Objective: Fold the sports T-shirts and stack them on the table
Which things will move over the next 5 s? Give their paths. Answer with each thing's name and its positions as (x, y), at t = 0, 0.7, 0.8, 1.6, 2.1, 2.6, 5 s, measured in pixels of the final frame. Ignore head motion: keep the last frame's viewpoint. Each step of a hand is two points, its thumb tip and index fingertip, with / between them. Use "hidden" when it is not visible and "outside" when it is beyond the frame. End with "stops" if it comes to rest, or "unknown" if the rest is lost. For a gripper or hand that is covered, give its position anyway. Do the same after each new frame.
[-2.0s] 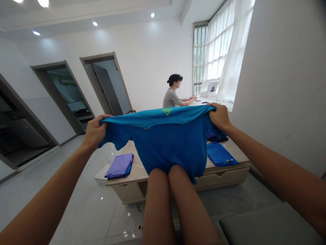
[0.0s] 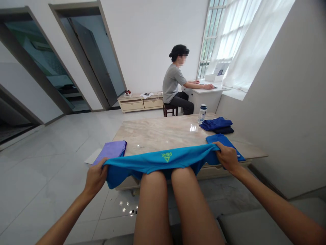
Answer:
turquoise sports T-shirt: (164, 162) (166, 155) (166, 155) (165, 150) (166, 152) (166, 156) (164, 157)
left hand: (108, 162)/(111, 163) (149, 155)/(148, 150) (149, 154)/(147, 148) (153, 142)/(150, 137) (152, 158)/(149, 156) (153, 153)/(151, 148) (136, 156)/(132, 151)
right hand: (215, 147)/(211, 146) (181, 150)/(181, 145) (181, 150)/(182, 144) (173, 140)/(174, 134) (182, 158)/(181, 153) (178, 150)/(176, 146) (202, 142)/(205, 142)

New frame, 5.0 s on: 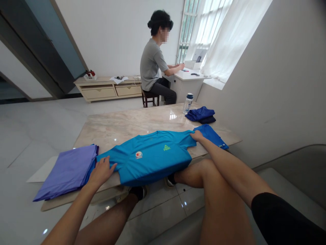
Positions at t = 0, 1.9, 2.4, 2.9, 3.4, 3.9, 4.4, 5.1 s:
left hand: (115, 163)/(108, 157) (138, 148)/(132, 146) (140, 156)/(138, 150) (140, 151)/(137, 144) (138, 141)/(136, 135) (141, 164)/(139, 156) (128, 152)/(121, 149) (135, 151)/(130, 153)
right hand: (190, 134)/(192, 134) (170, 136)/(171, 139) (173, 139)/(170, 139) (165, 145)/(164, 137) (162, 137)/(162, 131) (170, 154)/(167, 147) (174, 145)/(171, 137) (173, 140)/(171, 138)

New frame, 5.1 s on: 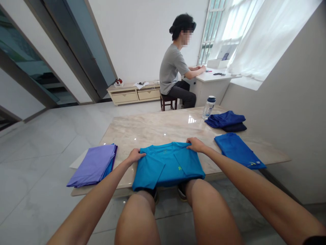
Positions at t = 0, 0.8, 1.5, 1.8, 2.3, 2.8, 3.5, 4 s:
turquoise sports T-shirt: (168, 166) (164, 141) (166, 155) stops
left hand: (148, 154)/(143, 155) (143, 117)/(142, 117) (140, 167)/(143, 163) (140, 166)/(142, 165) (136, 165)/(138, 165) (135, 162)/(136, 163) (136, 167)/(135, 171) (141, 168)/(143, 160)
right hand: (188, 147)/(187, 144) (180, 111)/(180, 110) (195, 164)/(189, 161) (195, 163)/(192, 163) (195, 161)/(193, 163) (194, 162)/(194, 162) (202, 166)/(203, 165) (195, 159)/(203, 162)

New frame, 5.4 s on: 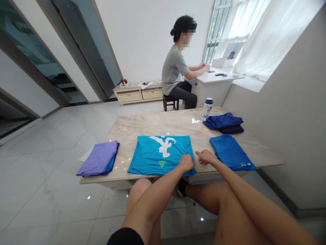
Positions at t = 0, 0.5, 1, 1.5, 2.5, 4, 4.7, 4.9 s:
turquoise sports T-shirt: (161, 155) (165, 159) (159, 161) (156, 163) (157, 161) stops
left hand: (197, 165)/(195, 162) (186, 167)/(183, 163) (150, 164)/(150, 166) (141, 166)/(140, 163) (139, 168)/(138, 170) (139, 168)/(138, 171) (139, 168)/(141, 162) (143, 170)/(147, 164)
right hand: (196, 152)/(198, 160) (191, 140)/(192, 144) (156, 136)/(160, 138) (150, 138)/(153, 140) (158, 137)/(159, 138) (168, 138)/(169, 138) (158, 141)/(158, 135) (175, 140)/(173, 135)

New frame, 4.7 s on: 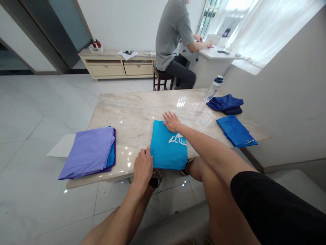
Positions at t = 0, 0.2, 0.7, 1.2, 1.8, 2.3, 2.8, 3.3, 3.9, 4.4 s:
turquoise sports T-shirt: (169, 146) (170, 145) (169, 146) (170, 147) (169, 127) (157, 124) (154, 132) (155, 148) (158, 151) (158, 153)
left hand: (151, 157)/(151, 150) (156, 158)/(158, 150) (157, 145)/(153, 144) (170, 142)/(162, 145) (160, 125)/(153, 122) (142, 131)/(137, 128) (131, 129)/(125, 133) unknown
right hand: (164, 124)/(161, 118) (184, 122)/(180, 117) (184, 135)/(186, 137) (179, 141)/(183, 139) (188, 114)/(185, 116) (178, 112)/(176, 106) (175, 115)/(176, 116) (166, 131)/(171, 134) (171, 154)/(180, 156) (174, 163)/(180, 158)

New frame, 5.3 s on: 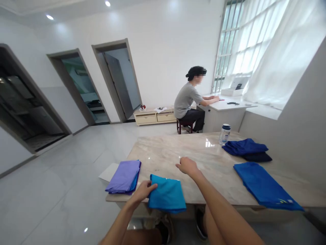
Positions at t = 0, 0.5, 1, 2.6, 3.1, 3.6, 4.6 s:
turquoise sports T-shirt: (167, 194) (97, 218) hidden (121, 181) stops
left hand: (159, 185)/(157, 187) (78, 225)/(76, 225) unknown
right hand: (177, 166)/(181, 167) (185, 177)/(189, 179) unknown

